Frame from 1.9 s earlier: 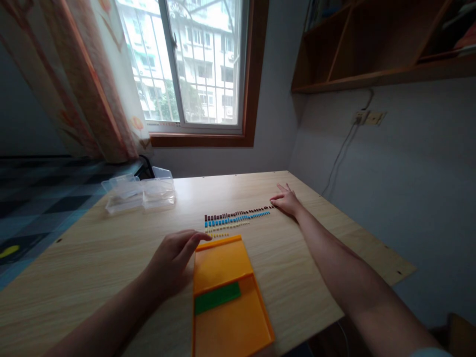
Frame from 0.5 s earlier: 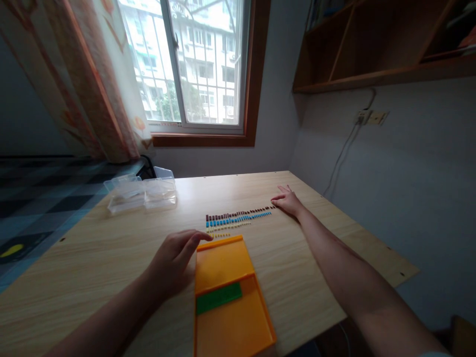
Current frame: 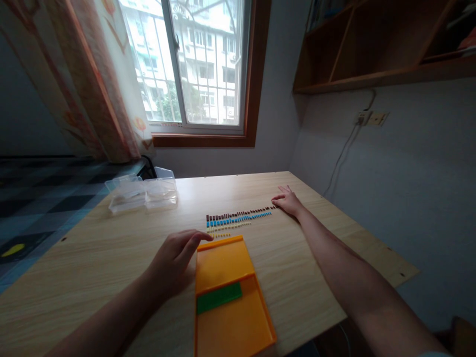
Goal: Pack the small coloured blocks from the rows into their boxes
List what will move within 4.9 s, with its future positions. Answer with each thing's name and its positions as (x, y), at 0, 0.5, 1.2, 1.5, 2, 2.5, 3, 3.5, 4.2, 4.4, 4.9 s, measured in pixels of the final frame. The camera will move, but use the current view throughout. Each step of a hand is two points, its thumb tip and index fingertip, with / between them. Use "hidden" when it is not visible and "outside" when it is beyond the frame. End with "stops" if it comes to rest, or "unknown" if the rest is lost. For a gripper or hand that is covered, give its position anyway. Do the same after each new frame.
small green block: hidden hidden hidden hidden (249, 310) (250, 311) (243, 286) stops
small green block: hidden hidden hidden hidden (249, 319) (249, 319) (249, 319) (249, 319) (249, 320) (250, 311) (250, 294)
left hand: (200, 235)/(211, 244) (201, 236)/(211, 246) (217, 254)/(201, 272) (222, 264)/(203, 278) (223, 268)/(204, 281) (225, 284)/(234, 275) (224, 284)/(234, 284) stops
right hand: (272, 199)/(273, 194) (273, 197)/(274, 193) (259, 266)/(254, 268) (247, 320)/(250, 327) (253, 312)/(253, 314) (255, 313)/(258, 317) (250, 288)/(249, 295) (249, 290)/(252, 297) (253, 320)/(255, 323) (252, 327)/(255, 330) (256, 297)/(261, 302)

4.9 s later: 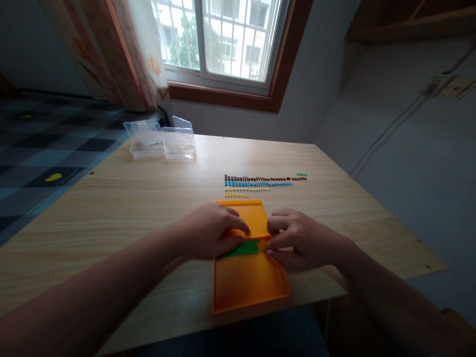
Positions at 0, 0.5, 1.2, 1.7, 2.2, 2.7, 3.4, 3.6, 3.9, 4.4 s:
right hand: (271, 253)/(275, 258) (268, 249)/(278, 255) (269, 252)/(268, 258) (268, 251)/(265, 255) (268, 248)/(267, 254) (265, 243)/(270, 249) (267, 247)/(267, 255) stops

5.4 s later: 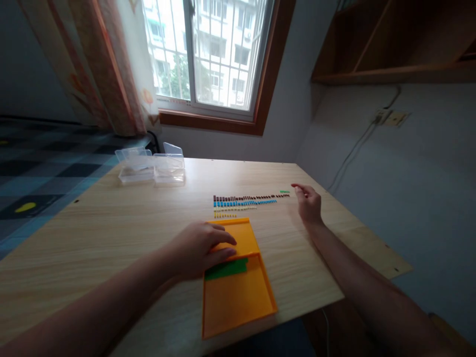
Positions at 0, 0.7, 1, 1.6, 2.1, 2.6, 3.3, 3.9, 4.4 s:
small green block: hidden (288, 191) (287, 191) (285, 191) (283, 191) (279, 196) (265, 210) (249, 265) (246, 263)
left hand: (233, 251)/(236, 250) (226, 233)/(228, 237) (226, 233)/(228, 238) (226, 232)/(228, 237) (225, 231)/(228, 237) (225, 232)/(228, 238) (228, 244)/(214, 252) (227, 254)/(212, 258) (227, 254)/(212, 258)
right hand: (297, 187)/(291, 186) (290, 179)/(292, 177) (284, 183)/(286, 179) (281, 185)/(283, 181) (282, 184)/(284, 179) (279, 184)/(281, 181) (266, 214)/(265, 214) (256, 276)/(257, 279) (253, 267)/(259, 269)

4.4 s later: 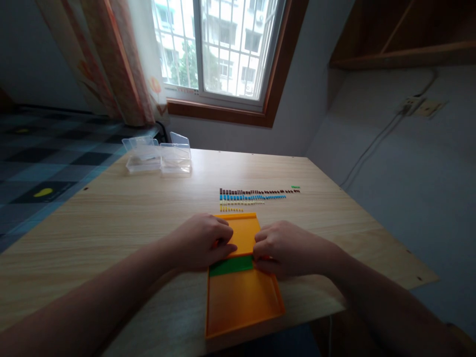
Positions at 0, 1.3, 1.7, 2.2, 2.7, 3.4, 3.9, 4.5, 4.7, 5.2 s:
left hand: (232, 249)/(217, 252) (233, 251)/(234, 253) (232, 248)/(233, 248) (232, 227)/(216, 237) (230, 222)/(214, 233) stops
right hand: (260, 264)/(265, 267) (261, 264)/(269, 269) (265, 242)/(267, 249) (312, 170)/(305, 168) (295, 178)/(297, 174) (297, 177)/(300, 173) (295, 174)/(298, 171) (290, 179)/(293, 175) stops

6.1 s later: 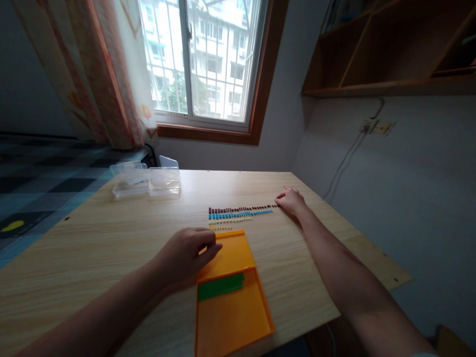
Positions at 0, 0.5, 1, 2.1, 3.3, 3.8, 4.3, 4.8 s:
small green block: hidden hidden hidden (247, 299) (247, 291) (246, 281) (244, 284) (245, 284)
left hand: (218, 245)/(203, 257) (218, 245)/(203, 257) (218, 245)/(204, 257) (224, 266)/(209, 269) (223, 275)/(228, 274) stops
right hand: (277, 196)/(280, 191) (276, 196)/(278, 191) (275, 196)/(277, 193) (255, 303)/(247, 304) (256, 295)/(249, 299) (257, 287)/(246, 285) stops

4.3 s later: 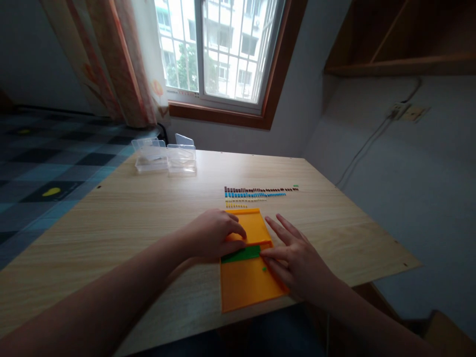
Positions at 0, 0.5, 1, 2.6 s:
small green block: (264, 269) (264, 269) (265, 270) (261, 251)
right hand: (270, 259)/(260, 259) (271, 259)/(261, 257) (278, 274)/(264, 274) (275, 258)/(262, 255)

